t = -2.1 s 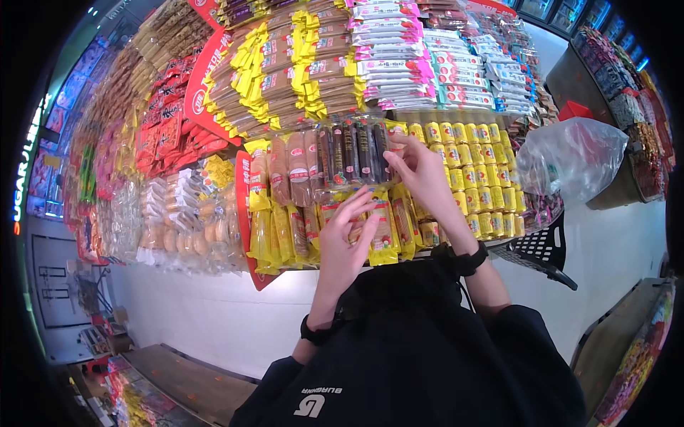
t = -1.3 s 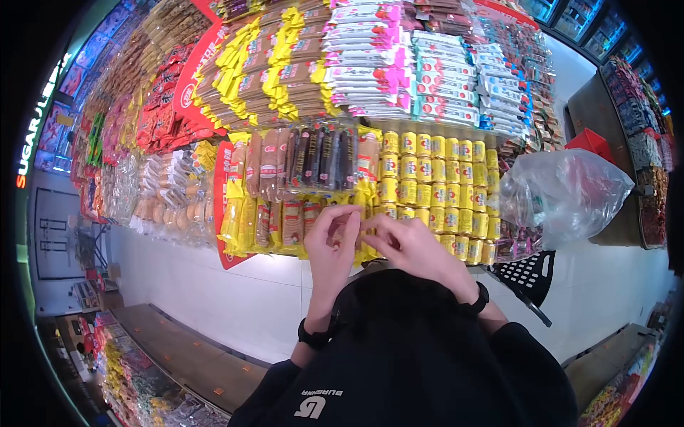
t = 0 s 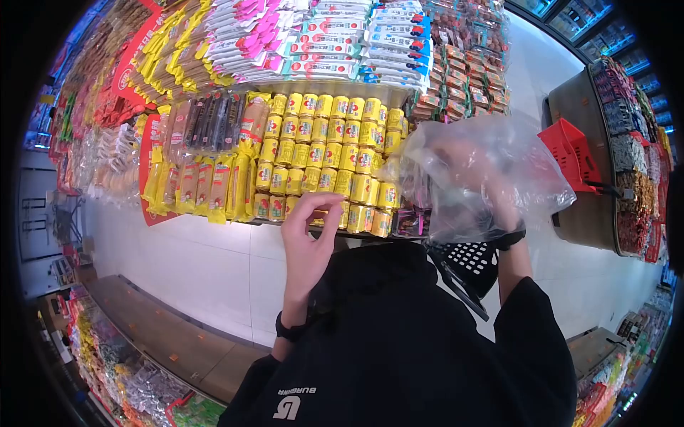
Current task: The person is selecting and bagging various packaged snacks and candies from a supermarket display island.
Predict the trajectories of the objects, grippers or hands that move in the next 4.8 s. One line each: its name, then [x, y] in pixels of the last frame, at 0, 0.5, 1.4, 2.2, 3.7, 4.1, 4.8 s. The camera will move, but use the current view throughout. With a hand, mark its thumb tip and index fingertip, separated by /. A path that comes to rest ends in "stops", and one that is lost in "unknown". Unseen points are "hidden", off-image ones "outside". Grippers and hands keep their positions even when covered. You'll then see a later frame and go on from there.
clear plastic bag: [479, 176] [483, 178] [443, 146] [430, 126] stops
brown snack roll in clear wrapper with red label: hidden [443, 122] [611, 180] [391, 162] [254, 205] [230, 220] [144, 223]
left hand: [336, 209]/[338, 200] [367, 201]/[349, 162] [324, 148]/[327, 132] [375, 201]/[373, 184] [230, 218]/[224, 191] [200, 237]/[226, 191] [141, 235]/[140, 221]
right hand: [433, 177]/[427, 151] [435, 180]/[429, 153] [612, 210]/[582, 137] [392, 182]/[391, 141] [301, 224]/[306, 222] [260, 256]/[255, 241] [156, 245]/[158, 238]

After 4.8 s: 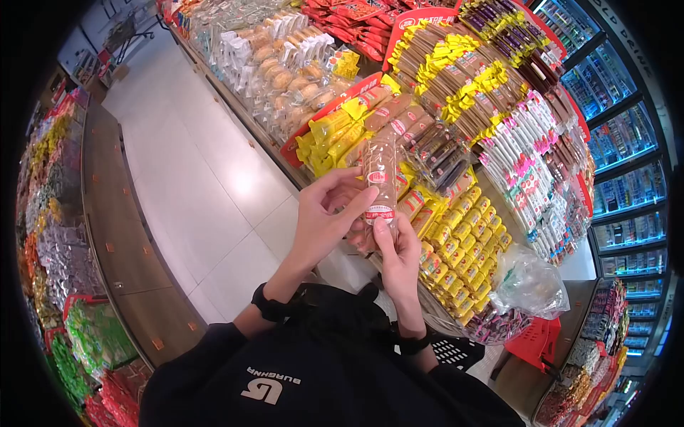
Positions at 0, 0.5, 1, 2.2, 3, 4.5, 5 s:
clear plastic bag: [530, 281] [530, 281] [530, 281] [530, 281] [530, 281] [530, 281] [513, 278]
brown snack roll in clear wrapper with red label: [379, 187] [361, 174] [358, 169] [353, 168] [374, 133] [396, 103] [394, 106]
left hand: [373, 196]/[362, 172] [334, 195]/[338, 172] [326, 179]/[335, 163] [323, 183]/[326, 163] [381, 140]/[374, 125] [423, 152]/[423, 140] [459, 242]/[464, 234]
right hand: [378, 222]/[369, 211] [342, 202]/[329, 197] [349, 197]/[335, 192] [342, 192]/[331, 190] [444, 235]/[446, 233] [553, 295]/[554, 285] [530, 295]/[532, 288]

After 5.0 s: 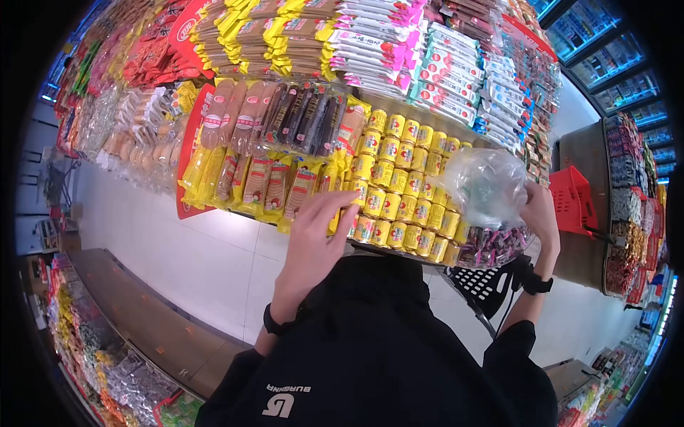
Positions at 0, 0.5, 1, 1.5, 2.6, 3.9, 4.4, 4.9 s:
clear plastic bag: [484, 187] [504, 206] [482, 211] [512, 236] [513, 230] [404, 154] [418, 158] [409, 155]
white and teal snack bar: hidden hidden hidden hidden hidden [449, 161] [409, 163] [416, 200]
left hand: [351, 210]/[352, 197] [460, 225]/[461, 190] [441, 201]/[447, 170] [499, 286]/[517, 278] [482, 259]/[487, 250] [366, 195]/[364, 186] [384, 200]/[382, 186] [388, 210]/[384, 180]
right hand: [518, 197]/[517, 186] [529, 197]/[532, 189] [479, 282]/[476, 265] [487, 236]/[489, 225] [522, 218]/[527, 205] [452, 152]/[440, 138] [409, 168]/[404, 151] [411, 209]/[406, 183]

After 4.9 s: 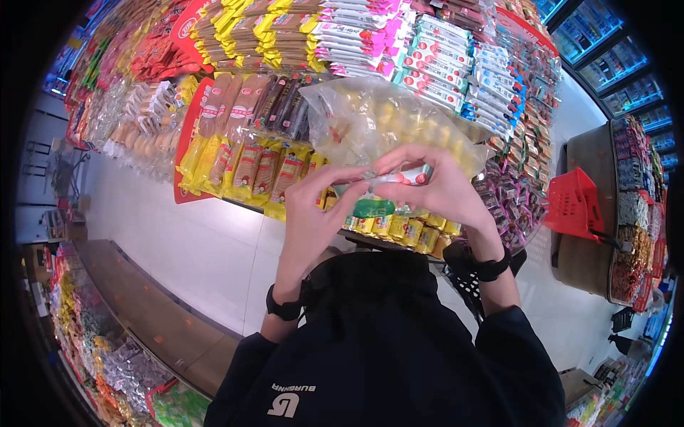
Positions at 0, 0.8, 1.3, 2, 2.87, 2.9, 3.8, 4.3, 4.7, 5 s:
white and teal snack bar: [390, 179] [346, 170] [345, 171] [319, 184] [322, 185] [324, 186] [445, 80] [435, 82] stops
left hand: [363, 190]/[358, 159] [347, 196]/[337, 172] [344, 197]/[335, 175] [313, 189]/[326, 172] [315, 190]/[328, 183] [317, 191]/[330, 184] [299, 189]/[307, 171] [305, 192]/[313, 176] [340, 200]/[344, 185] [360, 222]/[364, 212]
right hand: [384, 187]/[380, 162] [360, 192]/[363, 166] [358, 189]/[358, 165] [339, 216]/[336, 188] [333, 218]/[339, 198] [335, 217]/[341, 197] [450, 85]/[449, 71] [442, 88]/[443, 78] [364, 156]/[359, 140] [381, 163]/[385, 155]

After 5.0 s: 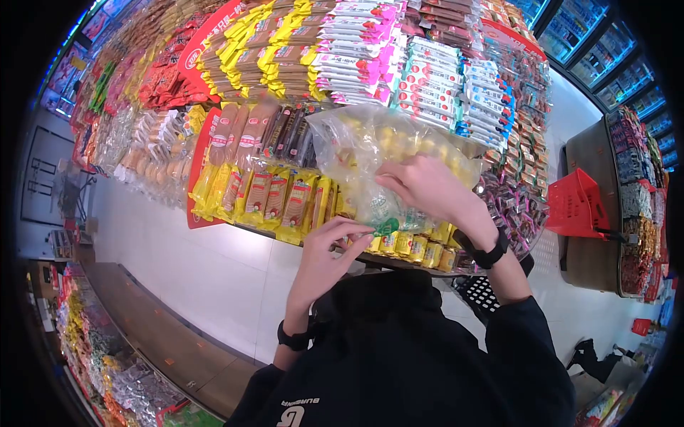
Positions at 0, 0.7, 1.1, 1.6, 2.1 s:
clear plastic bag: [390, 165] [397, 182] [405, 187] [408, 201] [409, 196]
left hand: [366, 241]/[370, 231] [377, 246]/[374, 221] [381, 245]/[382, 221] [379, 248]/[380, 227] [376, 250]/[376, 227]
right hand: [383, 185]/[387, 177] [358, 210]/[363, 197] [402, 188]/[409, 186] [421, 203]/[423, 187] [420, 198]/[420, 188]

